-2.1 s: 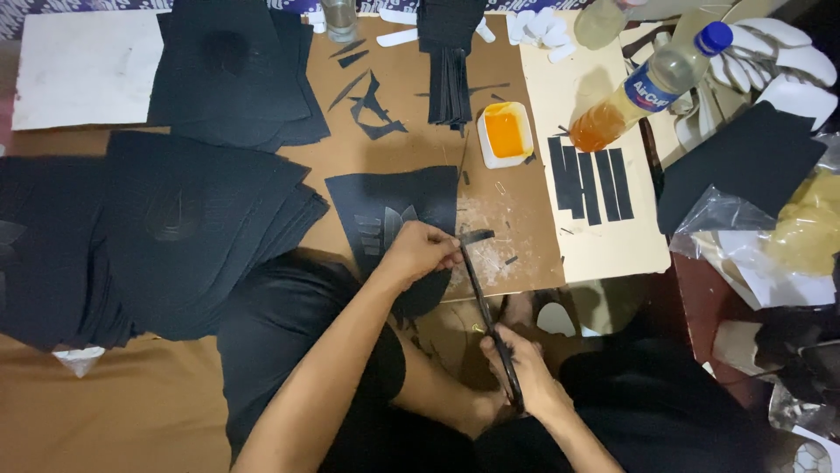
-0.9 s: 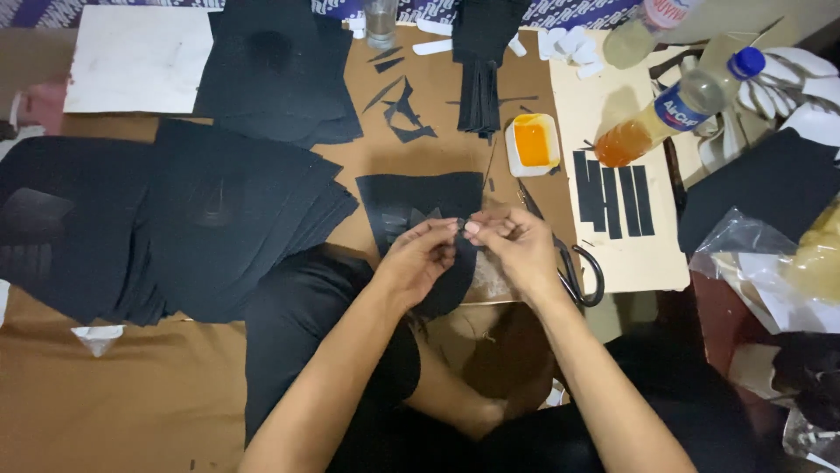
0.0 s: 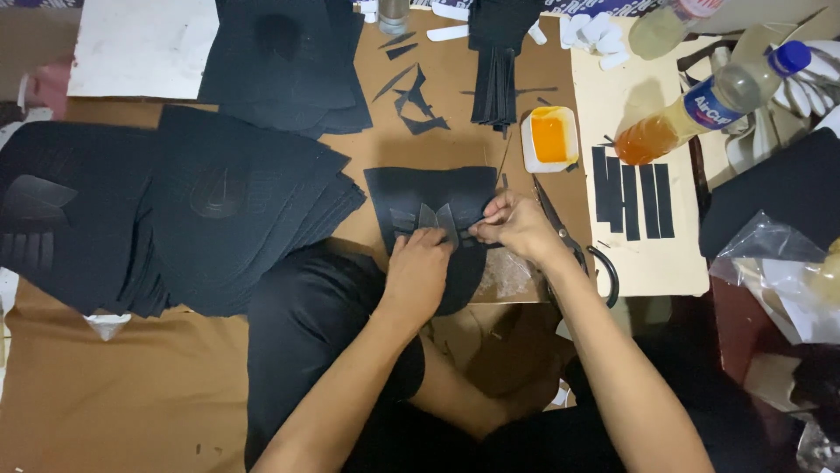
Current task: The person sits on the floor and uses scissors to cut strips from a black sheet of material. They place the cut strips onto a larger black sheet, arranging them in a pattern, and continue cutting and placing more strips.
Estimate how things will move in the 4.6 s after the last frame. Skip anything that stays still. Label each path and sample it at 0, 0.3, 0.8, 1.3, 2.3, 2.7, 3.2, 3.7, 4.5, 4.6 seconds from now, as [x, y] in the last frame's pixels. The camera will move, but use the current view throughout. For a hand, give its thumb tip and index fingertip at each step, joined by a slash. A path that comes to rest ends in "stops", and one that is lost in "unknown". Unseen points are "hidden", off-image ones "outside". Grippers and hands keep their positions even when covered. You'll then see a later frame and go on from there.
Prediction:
large black scissors: [570, 242] [570, 242] [570, 242] [570, 242] [570, 242] [560, 241] [565, 268] [484, 327] [477, 320] [477, 320]
narrow black strip: [480, 225] [480, 225] [480, 226] [481, 227] [487, 225] [501, 244] stops
left hand: [440, 259]/[453, 249] [441, 259]/[452, 251] [439, 262]/[451, 248] [445, 257]/[462, 236] [453, 266]/[461, 233] [453, 265]/[468, 239] [445, 264]/[464, 238] [448, 263]/[461, 233] stops
right hand: [477, 233]/[486, 216] [478, 232]/[489, 215] [477, 234]/[486, 218] [475, 231]/[483, 218] [486, 235]/[494, 219] [547, 267]/[580, 256] [556, 302]/[573, 299] [477, 327]/[476, 367] [468, 317]/[465, 359] [468, 318]/[459, 353]

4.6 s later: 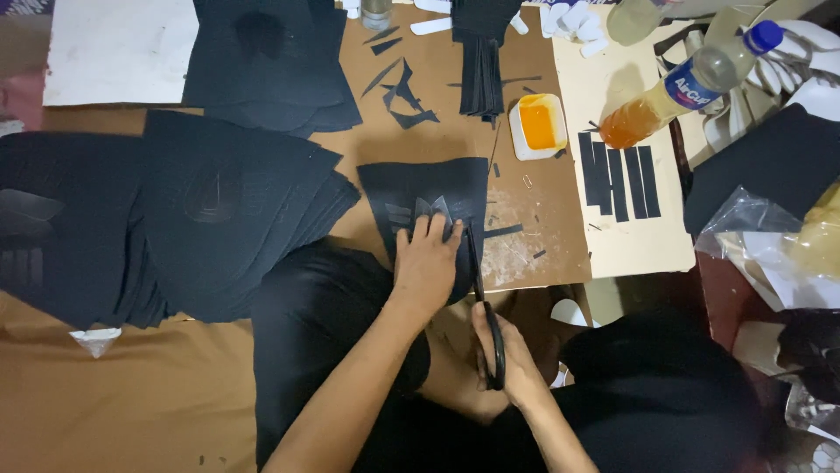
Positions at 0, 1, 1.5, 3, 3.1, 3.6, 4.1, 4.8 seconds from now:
large black scissors: [483, 306] [477, 307] [482, 310] [575, 225] stops
narrow black strip: [499, 231] [499, 231] [499, 231] [499, 231] [499, 231] [499, 231] [503, 235] [474, 214]
left hand: [448, 254]/[458, 222] [447, 256]/[459, 224] [449, 255]/[457, 224] [464, 259]/[460, 222] [462, 259]/[459, 222] [475, 255]/[473, 221] [457, 246]/[454, 206] [454, 213]/[450, 207]
right hand: [474, 305]/[466, 341] [461, 300]/[457, 333] [469, 325]/[467, 309] [486, 231]/[481, 215] [494, 218]/[497, 203] [534, 208]/[542, 201] [507, 242]/[505, 234] [493, 219]/[497, 187]

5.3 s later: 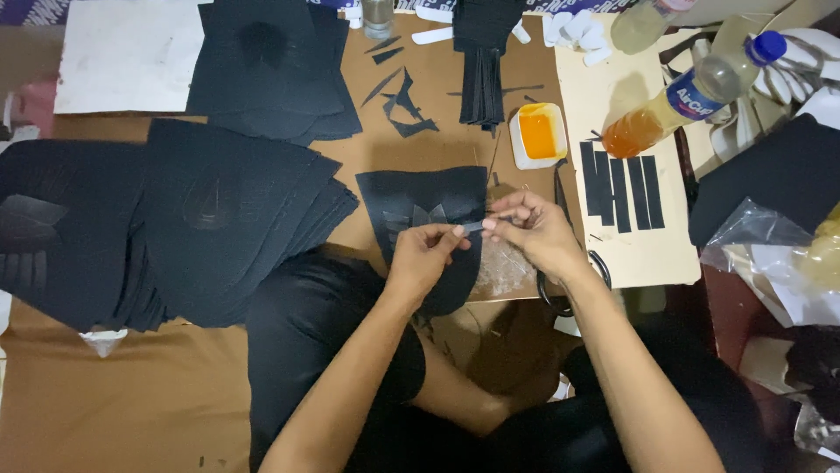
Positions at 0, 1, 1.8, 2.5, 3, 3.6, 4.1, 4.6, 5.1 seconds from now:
left hand: [462, 230]/[465, 233] [432, 255]/[439, 237] [436, 248]/[452, 226] [439, 249]/[452, 231] [443, 248]/[453, 229] [445, 252]/[452, 229] [439, 262]/[452, 230] [433, 267]/[435, 242] [432, 262]/[437, 241]
right hand: [486, 226]/[490, 206] [475, 219]/[489, 212] [475, 220]/[488, 212] [474, 218]/[487, 212] [477, 210]/[494, 204] [474, 214]/[493, 204] [464, 222]/[491, 208] [456, 223]/[492, 205] [458, 225]/[491, 205]

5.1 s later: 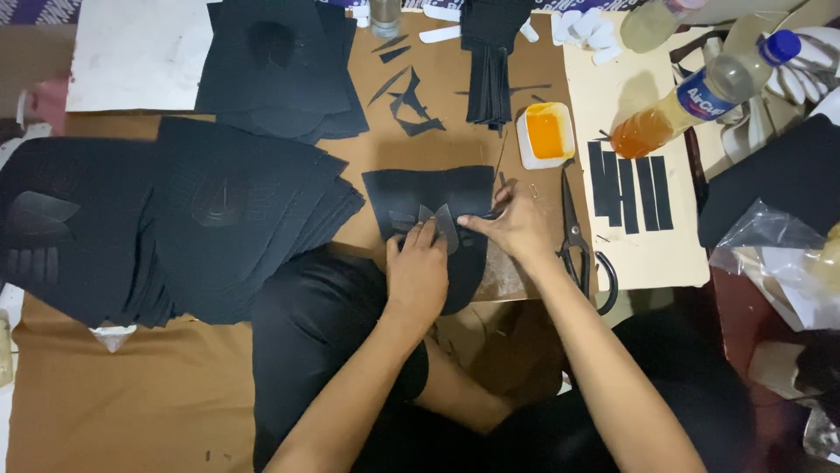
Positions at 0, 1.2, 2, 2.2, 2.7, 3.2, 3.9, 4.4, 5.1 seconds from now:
large black scissors: [574, 239] [570, 264] [477, 307] [476, 306] [486, 300] [468, 304] [465, 303] [464, 304] [546, 277]
left hand: [438, 261]/[443, 240] [447, 254]/[459, 227] stops
right hand: [464, 224]/[498, 205] [553, 298]/[567, 295] [472, 302]/[460, 340] [466, 302]/[456, 333] [481, 289]/[475, 337] [456, 293]/[451, 339] [456, 299]/[447, 330] [451, 296]/[444, 319] [535, 297]/[552, 303]

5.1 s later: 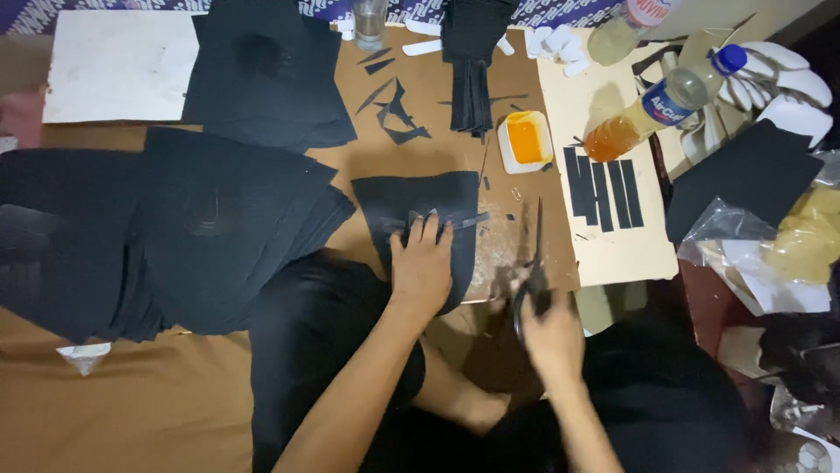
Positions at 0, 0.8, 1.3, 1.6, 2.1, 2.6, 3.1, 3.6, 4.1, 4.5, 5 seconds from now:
large black scissors: [535, 273] [553, 254] stops
narrow black strip: [472, 219] [480, 220] [508, 220] [492, 241] [496, 244] [486, 243] [469, 217] [459, 215] stops
left hand: [440, 258]/[451, 227] [460, 255]/[462, 222] [461, 241]/[459, 215] [487, 229]/[492, 240] [494, 251]/[497, 240] [487, 244]/[479, 241] [461, 218]/[464, 223] [427, 237]/[434, 230] [426, 257]/[433, 244] [426, 258]/[433, 241] [425, 254]/[439, 225]
right hand: [525, 293]/[541, 299] [480, 229]/[488, 220] [520, 224]/[524, 208] [506, 243]/[518, 209] [501, 250]/[515, 216] [491, 253]/[495, 230] [477, 214]/[477, 195] [470, 213]/[481, 203] stops

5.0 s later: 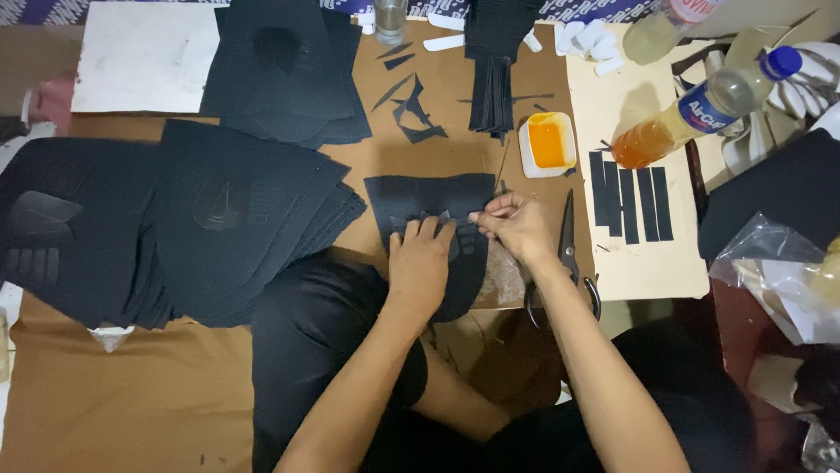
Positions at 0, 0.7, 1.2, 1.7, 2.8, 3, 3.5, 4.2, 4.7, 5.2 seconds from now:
large black scissors: [567, 261] [567, 261] [567, 261] [567, 261] [562, 271] [564, 271] [567, 272] [637, 289] [669, 279] [560, 386]
black fabric panel with leaf logo: [432, 238] [432, 238] [432, 238] [432, 238] [429, 240] [430, 240] [432, 240] [498, 266] [489, 281] [469, 258]
narrow black strip: [466, 221] [465, 221] [465, 220] [466, 220] [467, 219] [467, 219] [467, 219] [557, 252] [551, 256] [531, 233]
left hand: [432, 257]/[449, 228] [447, 253]/[457, 230] [442, 264]/[458, 238] [445, 254]/[456, 223] [423, 226]/[421, 205] [426, 231]/[377, 201] [423, 250]/[369, 223] [441, 254]/[460, 231] [463, 282]/[449, 219] [441, 266]/[435, 212]
right hand: [476, 217]/[490, 211] [477, 217]/[494, 210] [475, 218]/[489, 207] [479, 221]/[488, 207] [542, 232]/[566, 236] [531, 287]/[573, 280] [553, 298]/[582, 285] [545, 277]/[579, 274] [550, 281]/[591, 276] [530, 385]/[528, 389]

